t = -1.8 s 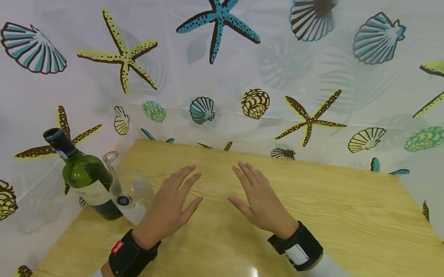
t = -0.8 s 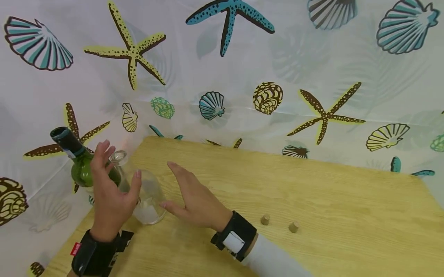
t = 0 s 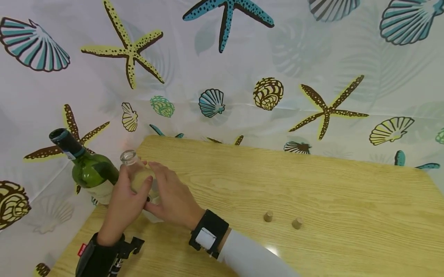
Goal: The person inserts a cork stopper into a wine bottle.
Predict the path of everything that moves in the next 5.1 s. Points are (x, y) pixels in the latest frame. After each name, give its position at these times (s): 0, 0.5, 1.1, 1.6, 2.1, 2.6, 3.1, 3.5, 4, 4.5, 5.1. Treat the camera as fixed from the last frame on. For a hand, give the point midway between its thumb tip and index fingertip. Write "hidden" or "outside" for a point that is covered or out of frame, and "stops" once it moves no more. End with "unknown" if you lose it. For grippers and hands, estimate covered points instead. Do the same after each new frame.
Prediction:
clear glass bottle: (144, 183) (172, 182) (203, 178) (225, 179) (243, 185) (247, 190) (247, 192) (247, 191) (255, 194) (255, 197) (253, 199)
cork stopper: (268, 217) (268, 217) (268, 217) (268, 217) hidden hidden hidden hidden (280, 196) (284, 172) (268, 155)
left hand: (153, 169) (180, 168) (209, 165) (229, 168) (248, 175) (251, 176) (250, 177) (251, 176) (258, 181) (252, 179) (250, 197)
right hand: (150, 181) (177, 177) (205, 174) (224, 176) (241, 181) (252, 191) (268, 212) (269, 207) (277, 198) (282, 174) (267, 156)

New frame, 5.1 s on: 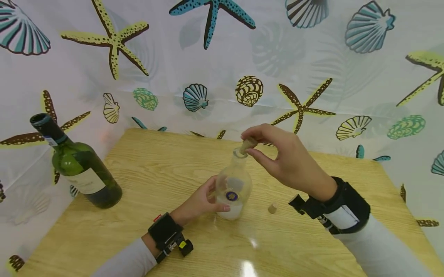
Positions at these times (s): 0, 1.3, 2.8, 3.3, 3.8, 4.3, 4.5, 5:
clear glass bottle: (233, 188) (238, 188) (242, 188) (242, 189) (244, 188) stops
cork stopper: (246, 145) (245, 151) (251, 149) (251, 149) (253, 149) (255, 149) stops
left hand: (231, 188) (234, 189) (236, 186) (238, 188) (241, 186) (239, 189) stops
right hand: (245, 146) (241, 152) (246, 153) (247, 157) (249, 154) (250, 156) (251, 156) (253, 153)

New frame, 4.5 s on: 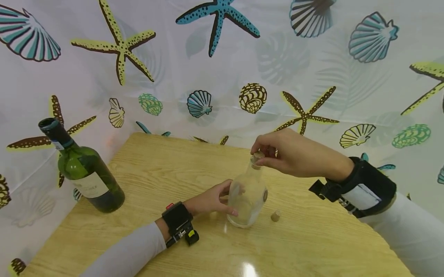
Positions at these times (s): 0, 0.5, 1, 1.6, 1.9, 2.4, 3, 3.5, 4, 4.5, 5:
clear glass bottle: (248, 195) (249, 194) (249, 193) (250, 193) (250, 191) (250, 181) (246, 160) (245, 152) stops
cork stopper: (259, 156) (260, 155) (260, 154) (260, 156) (260, 156) (257, 144) (252, 123) (252, 115) stops
left hand: (242, 196) (245, 196) (245, 195) (245, 181) (250, 181) (246, 170) (243, 150) (243, 142) (241, 141) (202, 153) (148, 148)
right hand: (254, 162) (256, 160) (256, 160) (261, 182) (256, 188) (255, 177) (253, 157) (250, 148) (251, 146) (229, 146) (183, 146)

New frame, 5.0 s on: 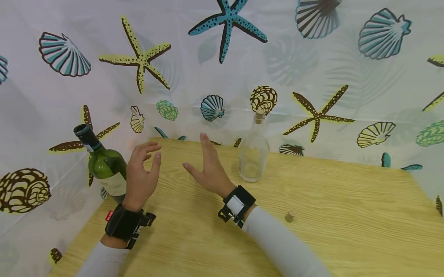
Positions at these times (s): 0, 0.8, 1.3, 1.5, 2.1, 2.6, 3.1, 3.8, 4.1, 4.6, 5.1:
green wine bottle: (110, 171) (110, 171) (115, 168) (121, 166) (156, 162) (183, 164) (209, 169) (242, 179) (249, 184) (258, 194) (265, 200)
left hand: (165, 150) (101, 149) (118, 149) (126, 149) (162, 147) (189, 150) (216, 157) (251, 168) (258, 174) (268, 183) (275, 189)
right hand: (196, 148) (142, 164) (125, 167) (132, 168) (164, 166) (189, 168) (213, 175) (244, 186) (250, 192) (257, 201) (264, 207)

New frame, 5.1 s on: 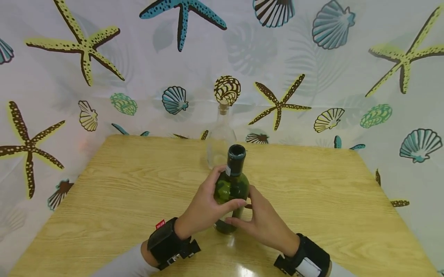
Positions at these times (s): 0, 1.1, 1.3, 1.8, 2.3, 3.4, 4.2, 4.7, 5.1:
cork stopper: (258, 204) (258, 204) (258, 204) (258, 202) hidden (256, 143) (243, 144) stops
left hand: (240, 181) (233, 196) (233, 197) (234, 197) (234, 196) (236, 197) (233, 196) (233, 199) (235, 199)
right hand: (231, 198) (234, 155) (239, 159) (251, 196) (254, 200) (251, 144) (239, 144) (243, 148) (244, 147)

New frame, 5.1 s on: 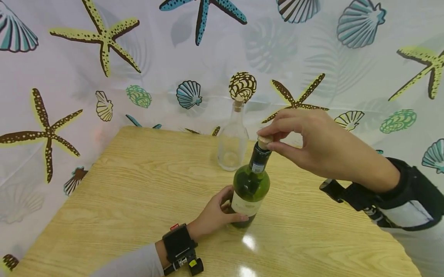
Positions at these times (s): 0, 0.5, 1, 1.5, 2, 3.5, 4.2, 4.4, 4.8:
green wine bottle: (250, 189) (251, 190) (253, 188) (254, 187) (252, 186) (253, 183) (253, 183) (255, 181) (263, 174)
cork stopper: (264, 142) (266, 144) (269, 141) (271, 138) (268, 138) (270, 134) (269, 135) (271, 134) (282, 125)
left hand: (246, 197) (243, 195) (248, 194) (252, 193) (250, 192) (251, 185) (248, 183) (251, 181) (259, 174)
right hand: (263, 144) (264, 147) (265, 145) (265, 142) (262, 143) (267, 138) (259, 182) (259, 181) (266, 172)

